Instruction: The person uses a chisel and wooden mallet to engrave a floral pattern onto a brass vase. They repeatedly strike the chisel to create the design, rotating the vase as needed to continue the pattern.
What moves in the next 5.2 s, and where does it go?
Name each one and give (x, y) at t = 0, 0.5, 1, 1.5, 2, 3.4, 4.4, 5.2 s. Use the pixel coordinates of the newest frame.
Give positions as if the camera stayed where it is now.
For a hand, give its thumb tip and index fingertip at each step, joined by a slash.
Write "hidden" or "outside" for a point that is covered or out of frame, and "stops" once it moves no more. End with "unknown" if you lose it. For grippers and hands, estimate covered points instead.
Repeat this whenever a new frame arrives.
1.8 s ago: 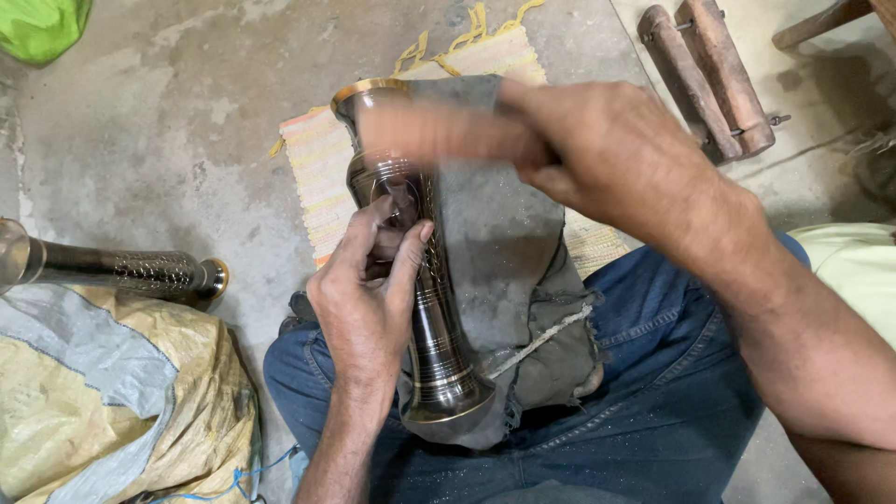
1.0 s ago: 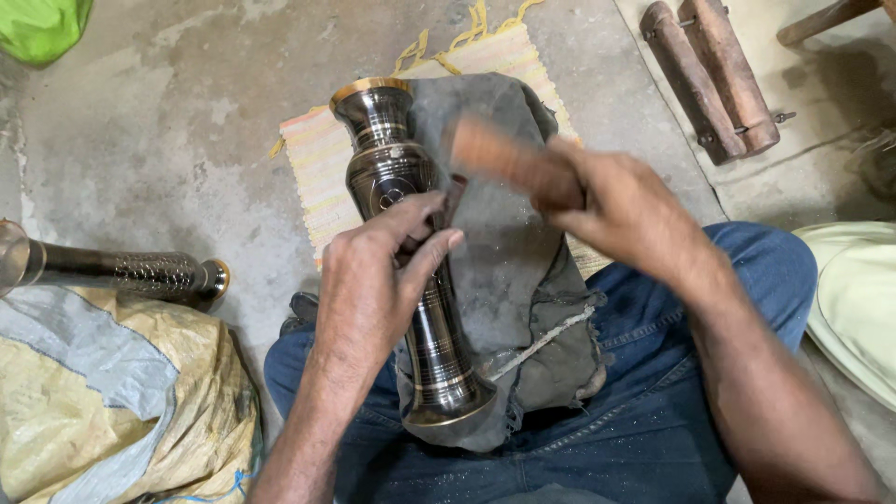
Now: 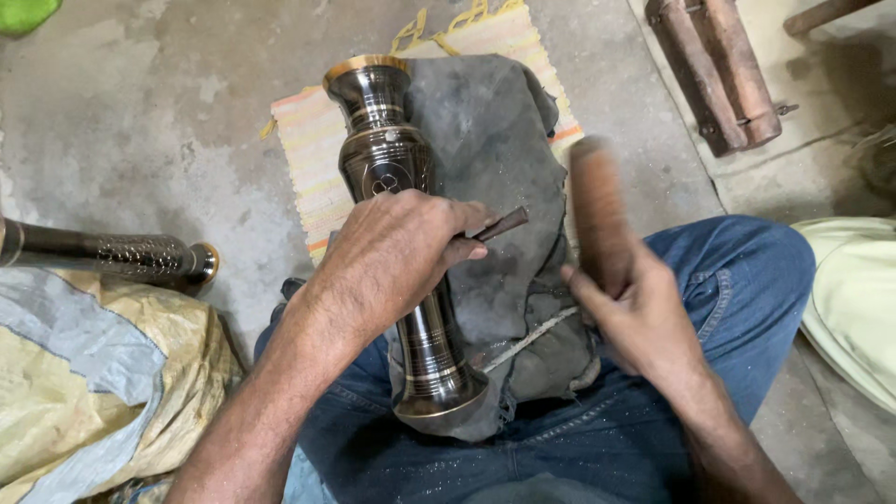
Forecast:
wooden mallet stick: (602, 224) (554, 211) (499, 166) (487, 143) (510, 144) (616, 236) (446, 126) (454, 131)
small metal chisel: (497, 227) (424, 203) (422, 214) (400, 218) (426, 210) (440, 219) (383, 228) (374, 241)
left hand: (479, 259)/(474, 238) (433, 236)/(412, 193) (431, 242)/(409, 201) (417, 246)/(386, 212) (436, 245)/(412, 205) (432, 261)/(431, 217) (405, 258)/(379, 224) (396, 263)/(373, 230)
right hand: (572, 284)/(592, 243) (570, 274)/(578, 199) (537, 180)/(546, 143) (530, 155)/(519, 117) (546, 175)/(551, 143) (583, 268)/(615, 249) (491, 157)/(486, 126) (495, 150)/(496, 119)

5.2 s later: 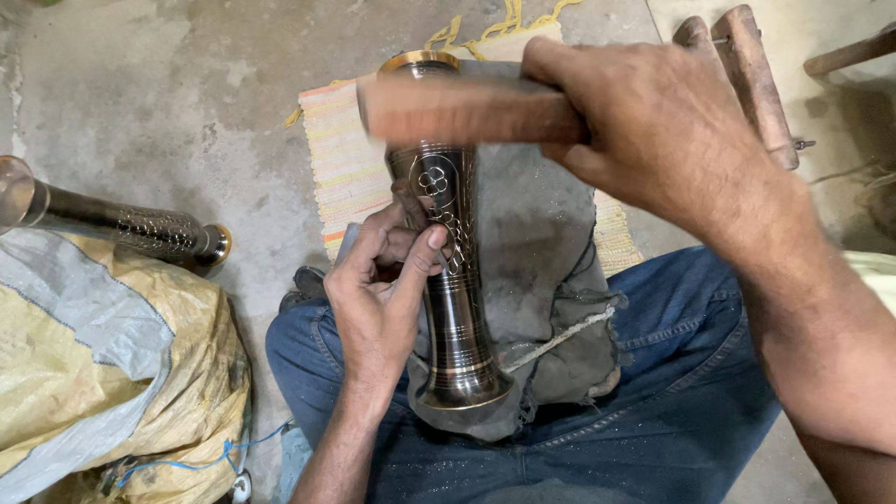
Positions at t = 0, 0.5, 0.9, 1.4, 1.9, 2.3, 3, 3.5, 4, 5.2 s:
wooden mallet stick: (511, 112) (587, 208) (599, 261) (658, 217) (574, 208) (538, 158) (401, 109) (531, 390) (464, 419) (483, 96)
small metal chisel: (416, 213) (490, 223) (506, 264) (458, 208) (473, 233) (432, 218) (377, 239) (336, 303) (392, 243) (418, 218)
left hand: (437, 236)/(414, 203) (486, 253)/(485, 209) (491, 291)/(512, 256) (455, 246)/(461, 196) (473, 264)/(481, 221) (439, 242)/(421, 199) (397, 245)/(373, 233) (347, 294)/(335, 298) (410, 254)/(384, 226) (438, 240)/(410, 208)
right hand: (548, 136)/(556, 104) (607, 225)/(610, 204) (603, 254)/(622, 241) (615, 222)/(645, 200) (596, 208)/(616, 181) (554, 167)/(560, 126) (424, 92)/(384, 69) (519, 420)/(448, 391) (486, 417)/(434, 380) (512, 124)/(503, 78)

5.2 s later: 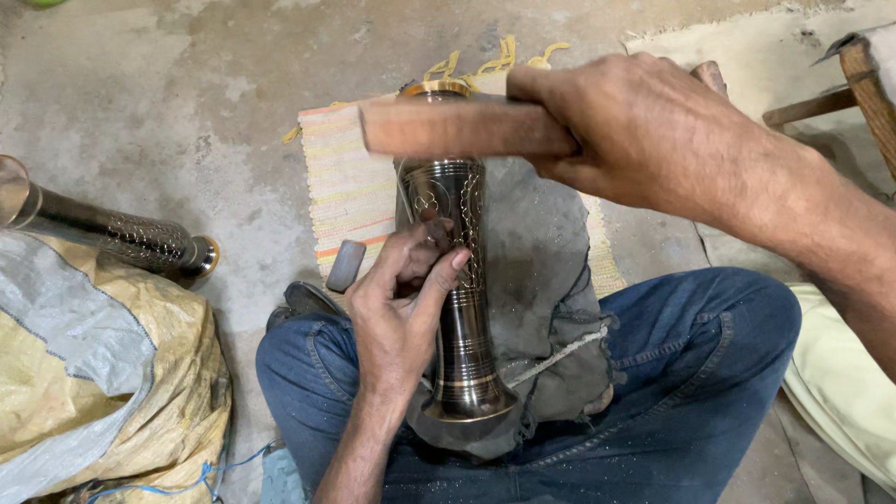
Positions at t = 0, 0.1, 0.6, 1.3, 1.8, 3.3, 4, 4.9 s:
wooden mallet stick: (518, 130) (534, 150) (541, 158) (548, 161) (527, 169) (592, 219) (473, 138) (522, 184)
small metal chisel: (441, 238) (437, 236) (440, 236) (436, 252) (433, 253) (496, 238) (410, 256) (407, 272)
left hand: (460, 260)/(432, 228) (456, 258)/(438, 223) (458, 256)/(433, 222) (455, 259)/(431, 259) (458, 268)/(424, 259) (494, 266)/(495, 218) (429, 265)/(400, 241) (428, 270)/(413, 254)
right hand: (542, 157)/(539, 116) (554, 159)/(549, 120) (553, 157)/(557, 127) (552, 163)/(537, 129) (562, 176)/(538, 130) (617, 235)/(621, 210) (508, 136)/(479, 113) (557, 199)/(537, 143)

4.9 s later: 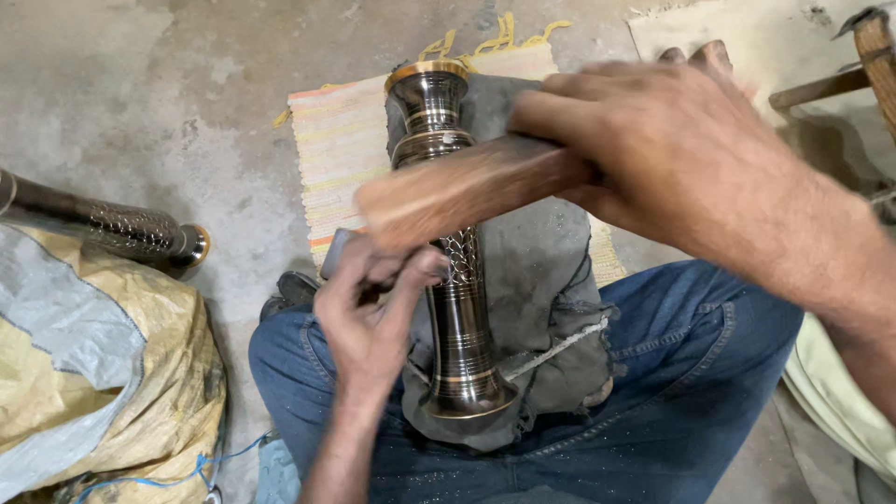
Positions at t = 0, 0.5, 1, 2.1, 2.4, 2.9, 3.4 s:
wooden mallet stick: (525, 171) (652, 229) (650, 209) (497, 126) (462, 114) (493, 98) (504, 88)
small metal chisel: (406, 262) (513, 253) (504, 239) (413, 262) (366, 225) (411, 185) (418, 208)
left hand: (428, 260)/(413, 244) (494, 282)/(512, 244) (489, 272)/(499, 229) (426, 260)/(403, 255) (381, 225)/(366, 207) (435, 191)/(411, 175) (434, 196)/(420, 203)
right hand: (561, 186)/(541, 127) (596, 224)/(628, 210) (615, 228)/(638, 211) (507, 116)/(464, 107) (453, 192)/(474, 66) (491, 154)/(499, 74) (525, 88)/(460, 59)

